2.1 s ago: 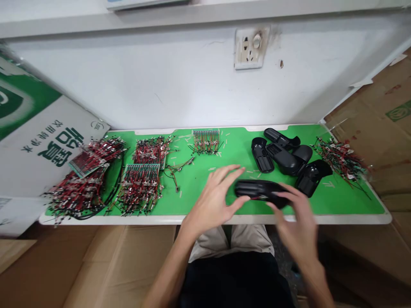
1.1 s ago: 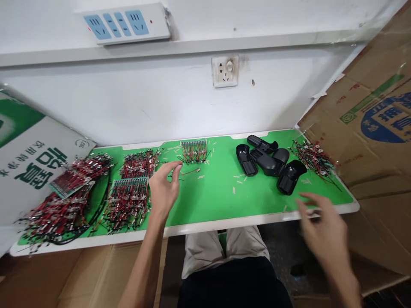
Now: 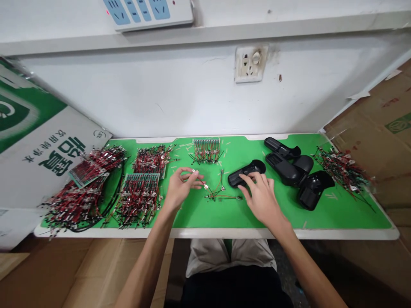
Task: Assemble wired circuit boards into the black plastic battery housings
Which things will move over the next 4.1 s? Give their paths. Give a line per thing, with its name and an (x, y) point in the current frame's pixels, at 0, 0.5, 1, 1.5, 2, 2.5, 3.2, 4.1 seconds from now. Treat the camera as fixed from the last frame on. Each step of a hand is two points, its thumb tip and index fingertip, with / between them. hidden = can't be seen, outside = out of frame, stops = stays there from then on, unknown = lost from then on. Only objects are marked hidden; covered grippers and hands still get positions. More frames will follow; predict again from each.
small circuit board with red and black wires: (212, 189) (208, 186) (216, 188) (211, 205) (202, 196) (202, 201) (203, 187) (200, 183)
small circuit board with red and black wires: (226, 198) (224, 194) (242, 202) stops
left hand: (200, 171)/(193, 171) (186, 169)/(180, 173) (200, 175)/(197, 178) (216, 187)/(207, 187) (209, 192)/(205, 191) (215, 182)/(206, 181) (207, 178)/(198, 176) (194, 163)/(183, 163)
right hand: (242, 186)/(239, 176) (245, 187)/(251, 161) (241, 185)/(255, 168) (242, 185)/(256, 169) (242, 184)/(256, 168) (239, 189)/(249, 173) (197, 212)/(193, 213) (195, 216)/(187, 211)

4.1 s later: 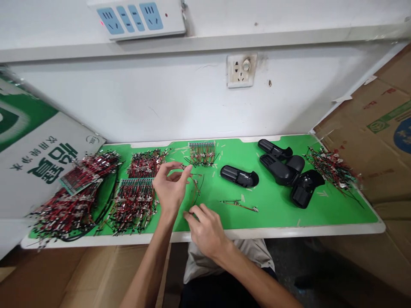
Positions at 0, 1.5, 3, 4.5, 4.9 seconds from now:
small circuit board with red and black wires: (239, 204) (239, 204) (239, 204) (225, 200) (188, 211)
left hand: (190, 166)/(179, 167) (201, 183)/(203, 184) (234, 188)/(238, 175) (255, 210)/(257, 212) (218, 211)/(225, 205)
right hand: (192, 220)/(183, 215) (239, 183)/(257, 166) (240, 189)/(242, 177) unknown

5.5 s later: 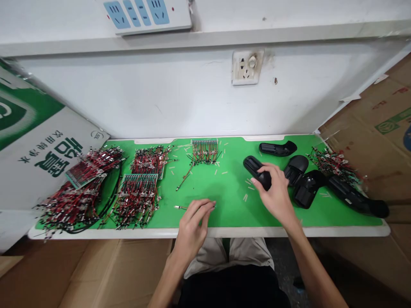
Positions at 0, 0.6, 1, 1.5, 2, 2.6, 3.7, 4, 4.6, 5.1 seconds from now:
black plastic battery housing: (258, 172) (231, 189) (229, 184) (229, 189) stops
small circuit board with red and black wires: (185, 208) (192, 193) hidden hidden hidden hidden hidden hidden hidden hidden
left hand: (210, 211)/(217, 206) (218, 196)/(222, 194) (222, 198)/(227, 197) (227, 194)/(232, 193) (227, 193)/(233, 192) (228, 193)/(228, 178) (227, 193)/(232, 183) (226, 194)/(232, 180) (226, 195)/(231, 185) (225, 195)/(232, 185)
right hand: (254, 180)/(258, 174) (236, 192)/(241, 176) (228, 201)/(237, 175) (234, 195)/(231, 183) (236, 195)/(231, 182) (235, 195)/(231, 183) (233, 195)/(232, 185) (233, 192)/(230, 185) stops

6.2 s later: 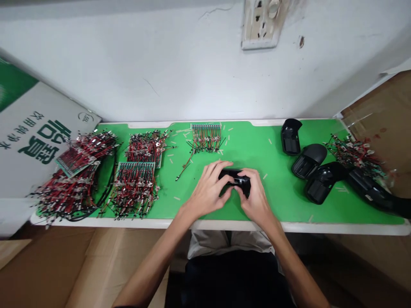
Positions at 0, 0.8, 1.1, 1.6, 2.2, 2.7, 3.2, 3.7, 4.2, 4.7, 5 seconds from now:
black plastic battery housing: (235, 181) (236, 181) (233, 181) (234, 182) (234, 182) (234, 182) (235, 182) (316, 218) hidden hidden hidden
small circuit board with red and black wires: (184, 166) (184, 166) (184, 166) (184, 166) (184, 166) (184, 166) (184, 166) (184, 166) (184, 166) (187, 162) (187, 175)
left hand: (230, 188)/(234, 183) (230, 185)/(237, 179) (230, 185)/(237, 170) (231, 185)/(237, 171) (230, 185)/(238, 171) (229, 186)/(236, 171) (232, 185)/(238, 171) (183, 185)/(179, 173) (173, 182)/(182, 175) (187, 168)/(184, 165) (182, 183)/(184, 183)
right hand: (238, 186)/(238, 176) (239, 186)/(237, 178) (238, 185)/(237, 177) (236, 185)/(236, 177) (235, 184)/(236, 178) (236, 183)/(236, 178) (238, 190)/(239, 176) (311, 235)/(337, 220) unknown

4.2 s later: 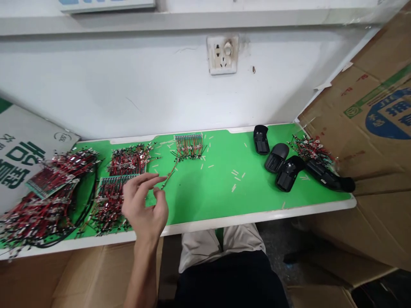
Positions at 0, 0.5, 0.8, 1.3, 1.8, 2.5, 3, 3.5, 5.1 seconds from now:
black plastic battery housing: (261, 139) (261, 139) (261, 139) (261, 139) (242, 164) (223, 181) (220, 183) (220, 183) (227, 184)
small circuit board with red and black wires: (170, 175) (173, 170) (174, 183) (167, 203) (161, 197) hidden hidden hidden hidden
left hand: (158, 186)/(167, 180) (173, 177)/(171, 174) (169, 191)/(171, 191) (193, 176)/(194, 177) (187, 182)/(189, 184) (217, 192)/(222, 190) (217, 191)/(225, 189) (216, 193)/(224, 187) (225, 192)/(229, 175)

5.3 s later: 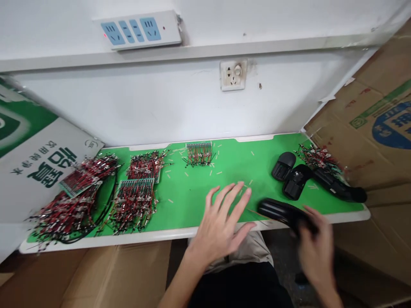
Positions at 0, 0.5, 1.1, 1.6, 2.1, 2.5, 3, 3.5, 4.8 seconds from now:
small circuit board panel with wires: (199, 154) (199, 154) (199, 154) (198, 157) (208, 165) (209, 165) (209, 164) (209, 165) (213, 166)
left hand: (249, 222)/(250, 190) (119, 225)/(116, 215) (156, 191)/(157, 183) (182, 150)/(185, 146) (194, 155)/(197, 152) (184, 152)/(189, 154) (194, 153)/(196, 158) (197, 155)/(198, 159) (198, 157)/(199, 159)

